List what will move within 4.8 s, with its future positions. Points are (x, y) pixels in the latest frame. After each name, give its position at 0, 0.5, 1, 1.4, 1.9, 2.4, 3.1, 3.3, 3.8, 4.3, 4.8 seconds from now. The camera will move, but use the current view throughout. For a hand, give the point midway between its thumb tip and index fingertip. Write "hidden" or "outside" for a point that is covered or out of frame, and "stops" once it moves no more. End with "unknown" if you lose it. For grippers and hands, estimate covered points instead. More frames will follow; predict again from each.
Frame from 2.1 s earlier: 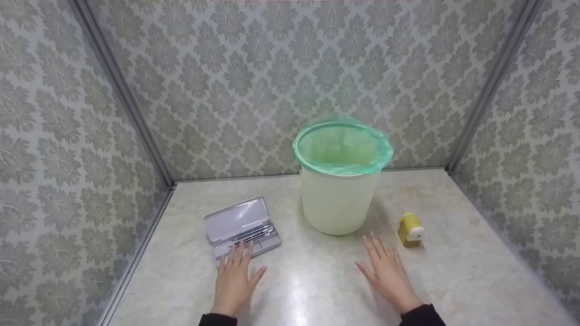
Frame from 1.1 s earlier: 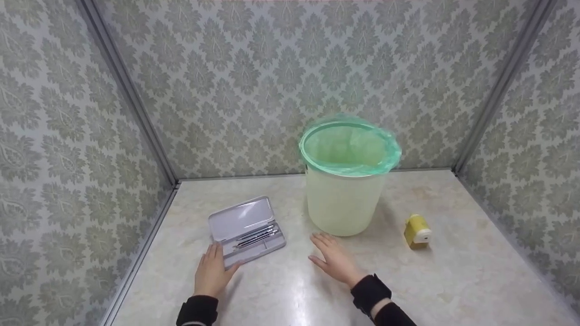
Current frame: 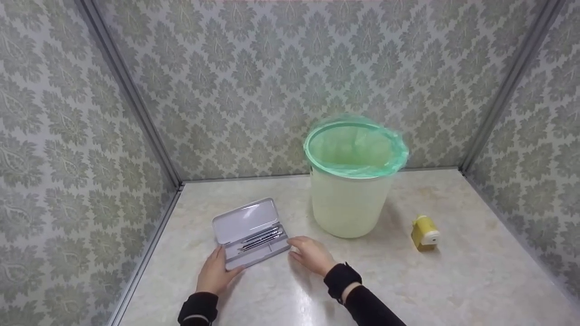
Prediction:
open lavender pencil case: (251, 234) (250, 234) (254, 242) (263, 255) (266, 259) stops
left hand: (228, 254) (228, 253) (232, 262) (238, 275) (240, 279) stops
right hand: (284, 245) (279, 246) (279, 249) (280, 255) (282, 262) (279, 262) (281, 259) (280, 259) (278, 258) (280, 259) (283, 258)

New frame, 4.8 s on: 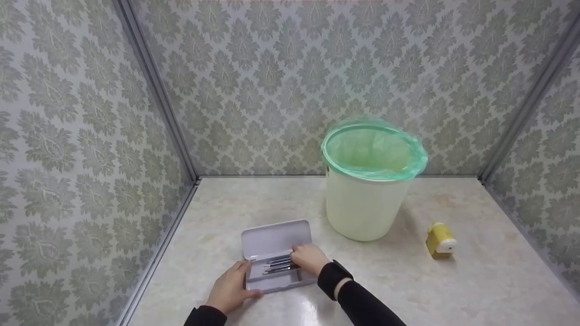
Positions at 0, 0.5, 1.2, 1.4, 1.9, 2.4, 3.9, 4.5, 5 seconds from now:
open lavender pencil case: (278, 256) (274, 253) (261, 247) (255, 244) (249, 242) stops
dark striped pencil: hidden hidden (313, 255) (324, 257) (350, 261) (363, 263) (351, 269) (347, 270) (346, 269)
left hand: (253, 274) (249, 272) (236, 268) (232, 265) (229, 264) (229, 263) (336, 259) (341, 261) (342, 260)
right hand: (295, 256) (298, 253) (318, 252) (329, 255) (356, 259) (369, 262) (351, 272) (344, 276) (346, 274)

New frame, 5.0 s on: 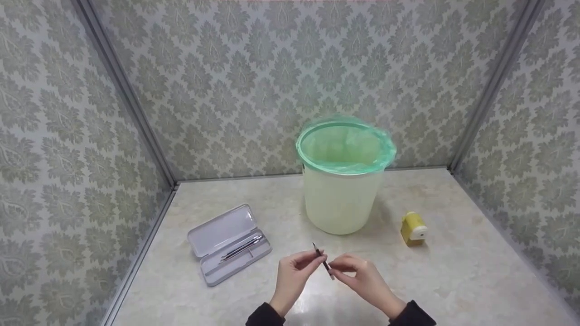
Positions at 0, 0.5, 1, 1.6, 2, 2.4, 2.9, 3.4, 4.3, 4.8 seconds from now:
dark striped pencil: (324, 262) (321, 268) (322, 274) (323, 273) (331, 263) (337, 261) (338, 261) (334, 262) (327, 261) (321, 260)
left hand: (320, 253) (321, 258) (324, 266) (326, 266) (320, 268) (318, 267) (314, 266) (310, 264) (299, 263) (294, 263)
right hand: (324, 266) (331, 254) (324, 259) (326, 258) (336, 251) (347, 249) (351, 251) (347, 253) (370, 246) (405, 228)

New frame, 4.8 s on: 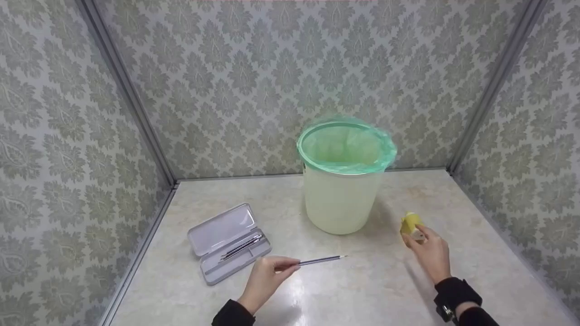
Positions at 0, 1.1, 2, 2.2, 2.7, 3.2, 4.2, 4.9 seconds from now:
dark striped pencil: (322, 260) (323, 262) (323, 263) (324, 264) (325, 268) stops
yellow and white pencil sharpener: (412, 229) (413, 229) (393, 253) (385, 264) (378, 270) (378, 270) (377, 275) (378, 276)
right hand: (405, 229) (411, 224) (394, 250) (387, 261) (379, 268) (378, 268) (370, 266) (371, 267)

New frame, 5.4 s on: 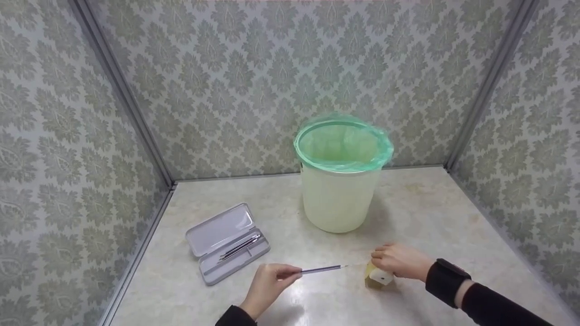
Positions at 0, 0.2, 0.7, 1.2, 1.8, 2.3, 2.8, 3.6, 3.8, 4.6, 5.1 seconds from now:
yellow and white pencil sharpener: (379, 273) (374, 274) (364, 279) (362, 280) (362, 279) (360, 278) (354, 279) stops
left hand: (297, 271) (297, 271) (299, 273) (299, 277) (302, 279) (304, 280) (301, 281) (300, 280) stops
right hand: (376, 262) (377, 267) (369, 279) (361, 279) (357, 281) (354, 281) (348, 282) stops

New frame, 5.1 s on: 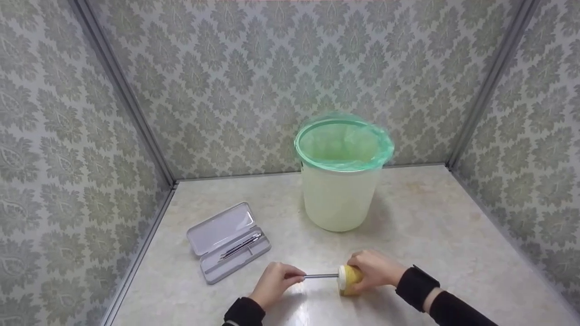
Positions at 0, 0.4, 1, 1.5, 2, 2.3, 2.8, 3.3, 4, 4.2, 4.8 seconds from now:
left hand: (301, 275) (308, 276) (310, 275) (311, 276) (328, 272) (338, 272) (343, 275) (341, 278) (342, 278) (340, 278) (331, 276)

